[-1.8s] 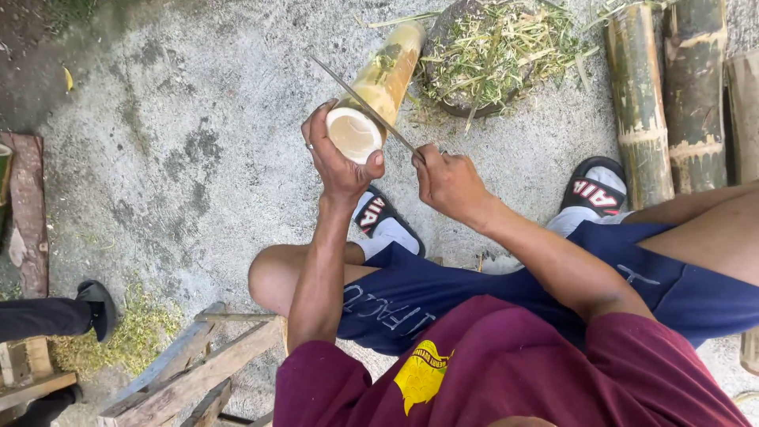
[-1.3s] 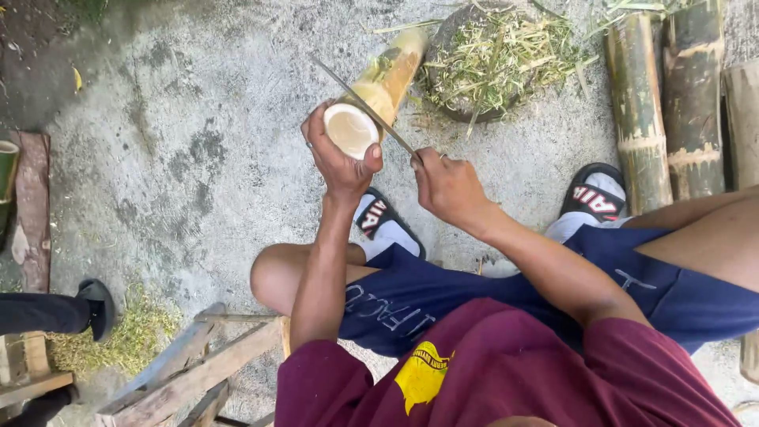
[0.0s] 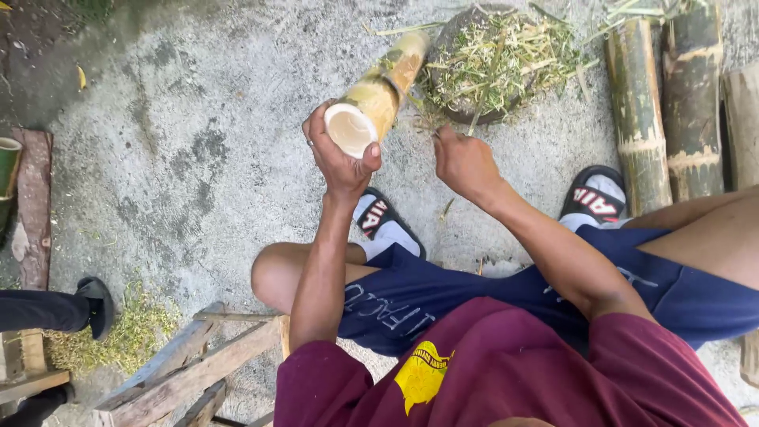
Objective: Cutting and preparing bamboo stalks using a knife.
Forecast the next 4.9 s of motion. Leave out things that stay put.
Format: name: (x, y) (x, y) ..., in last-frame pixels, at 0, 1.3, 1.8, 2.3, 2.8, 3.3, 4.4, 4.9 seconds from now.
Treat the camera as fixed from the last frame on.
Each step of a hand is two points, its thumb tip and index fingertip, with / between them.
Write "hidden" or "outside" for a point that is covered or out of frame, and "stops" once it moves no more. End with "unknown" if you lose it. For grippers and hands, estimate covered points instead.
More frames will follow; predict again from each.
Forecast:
long-bladed knife: (409, 104) (412, 106) (376, 125) (405, 108) (409, 102) (379, 121) (380, 122) (384, 116)
left hand: (380, 146)/(325, 106) (377, 151)/(326, 102) (373, 149)/(320, 104) (378, 151)/(325, 102) (375, 147)/(320, 104) (375, 140)/(317, 106) (372, 138)/(316, 101) (366, 138)/(308, 103)
right hand: (435, 142)/(444, 138) (442, 145)/(449, 143) (413, 164)/(420, 157) (431, 141)/(441, 140) (432, 139)/(440, 142) (411, 162)/(417, 156) (414, 161)/(420, 153) (415, 155)/(422, 151)

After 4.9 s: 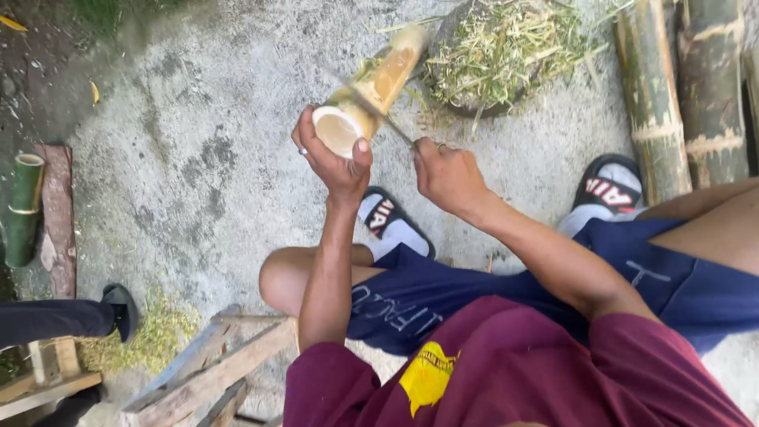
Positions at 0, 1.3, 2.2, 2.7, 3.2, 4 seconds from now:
long-bladed knife: (384, 119) (375, 127) (392, 116) (394, 121) (405, 97) (395, 125)
right hand: (416, 157)/(424, 152) (408, 164)/(411, 154) (421, 148)/(429, 145) (420, 158)/(419, 152) (431, 145)/(437, 139) (418, 159)/(421, 155)

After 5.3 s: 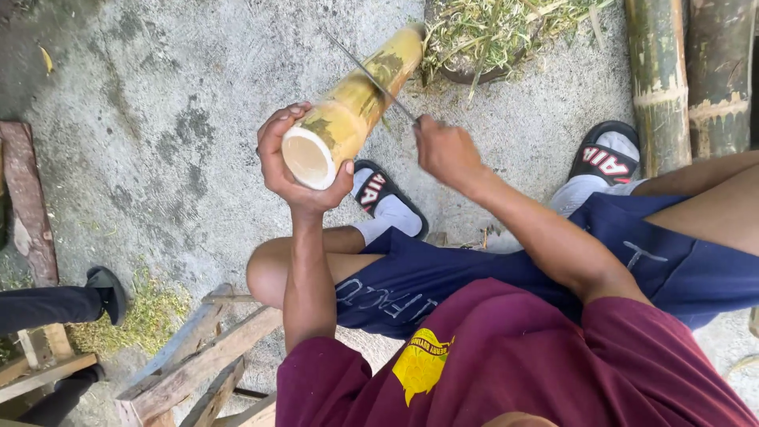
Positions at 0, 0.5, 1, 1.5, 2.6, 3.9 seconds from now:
long-bladed knife: (388, 95) (381, 107) (393, 97) (408, 74) (402, 90) (415, 69)
left hand: (349, 160)/(289, 119) (334, 156)/(274, 114) (337, 162)/(277, 119) (322, 159)/(263, 112) (332, 165)/(275, 121) (320, 162)/(268, 117)
right hand: (415, 130)/(426, 134) (411, 134)/(414, 131) (411, 123)/(416, 124) (427, 111)/(435, 113) (423, 118)/(426, 117) (435, 103)/(444, 106)

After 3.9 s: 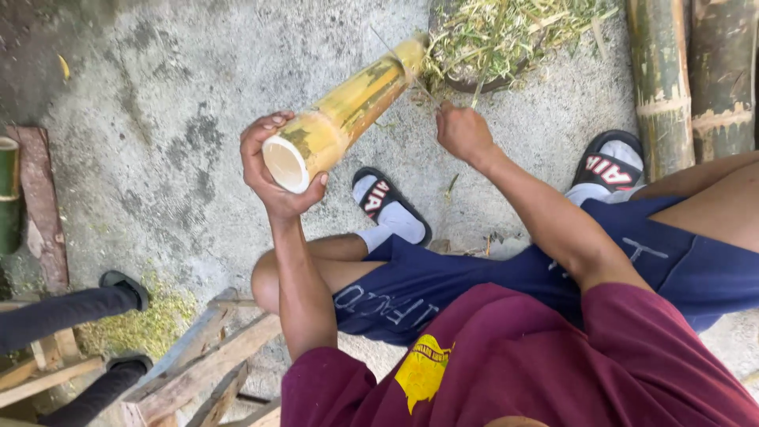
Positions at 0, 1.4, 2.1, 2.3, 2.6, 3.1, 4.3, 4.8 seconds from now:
partly peeled bamboo tube: (343, 113) (343, 116) (345, 115) (346, 112) (345, 114) (343, 115) (326, 109) (340, 111)
long-bladed knife: (417, 81) (380, 122) (417, 87) (360, 116) (412, 97) (389, 108) (447, 83) (369, 119)
left hand: (322, 170)/(273, 127) (325, 178)/(278, 133) (325, 181)/(280, 134) (329, 176)/(284, 133) (327, 176)/(282, 131) (327, 182)/(284, 136) (292, 146)/(236, 109) (316, 164)/(265, 123)
right hand: (437, 114)/(446, 116) (411, 148)/(414, 145) (443, 117)/(444, 120) (404, 147)/(406, 140) (436, 142)/(441, 132) (422, 141)/(428, 141) (454, 115)/(459, 121) (399, 137)/(408, 155)

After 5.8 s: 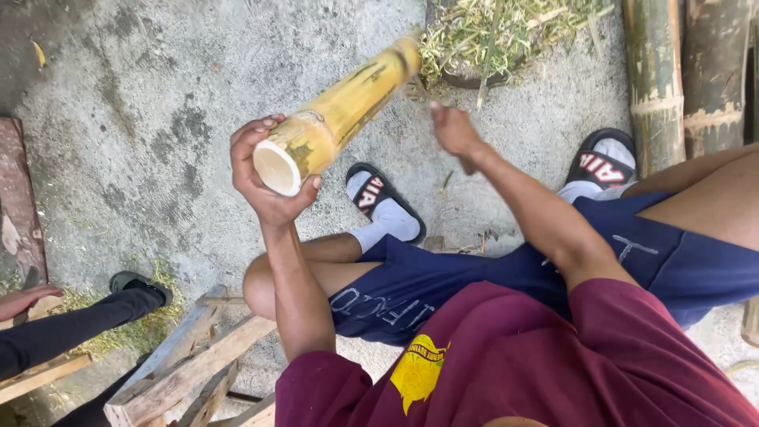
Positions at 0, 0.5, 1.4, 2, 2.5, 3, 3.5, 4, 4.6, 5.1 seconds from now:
long-bladed knife: (416, 82) (403, 84) (411, 82) (367, 109) (366, 111) (421, 76) (374, 98) (366, 107) (383, 101) (436, 77)
left hand: (316, 174)/(268, 131) (320, 174)/(273, 132) (311, 174)/(266, 131) (310, 176)/(267, 132) (312, 178)/(268, 136) (314, 173)/(270, 130) (310, 172)/(268, 128) (319, 179)/(277, 134) stops
right hand: (435, 103)/(437, 133) (420, 108)/(428, 137) (430, 105)/(435, 130) (394, 129)/(404, 145) (391, 131)/(404, 156) (437, 94)/(445, 126) (396, 124)/(411, 150) (396, 123)/(408, 145) (406, 119)/(415, 142) (452, 100)/(455, 121)

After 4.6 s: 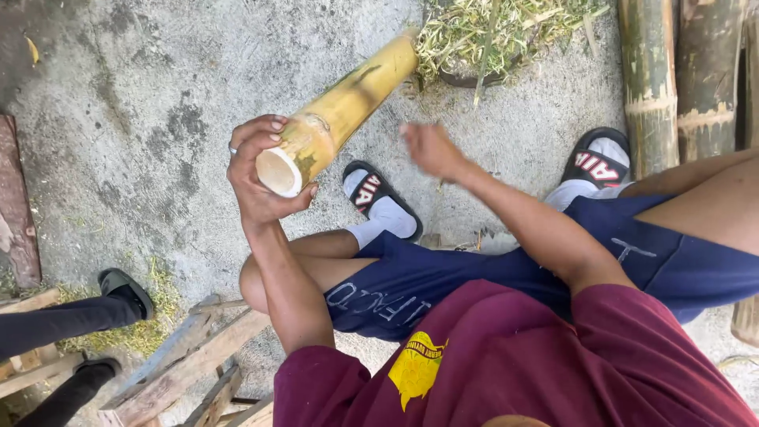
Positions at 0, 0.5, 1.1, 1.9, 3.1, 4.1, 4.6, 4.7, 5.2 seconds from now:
long-bladed knife: (379, 107) (431, 84) (414, 83) (365, 111) (369, 111) (405, 97) (415, 90) (394, 105) (361, 125)
left hand: (320, 181)/(283, 140) (320, 188)/(279, 139) (298, 150)/(240, 112) (312, 172)/(257, 125) (303, 168)/(249, 124) (317, 177)/(268, 131) (312, 177)/(261, 131) (310, 178)/(259, 131) (305, 177)/(255, 130)
right hand: (402, 124)/(412, 147) (447, 106)/(451, 127) (436, 122)/(442, 133) (396, 136)/(406, 155) (401, 140)/(407, 154) (418, 120)/(430, 152) (430, 117)/(439, 149) (422, 129)/(432, 159) (399, 142)/(410, 162)

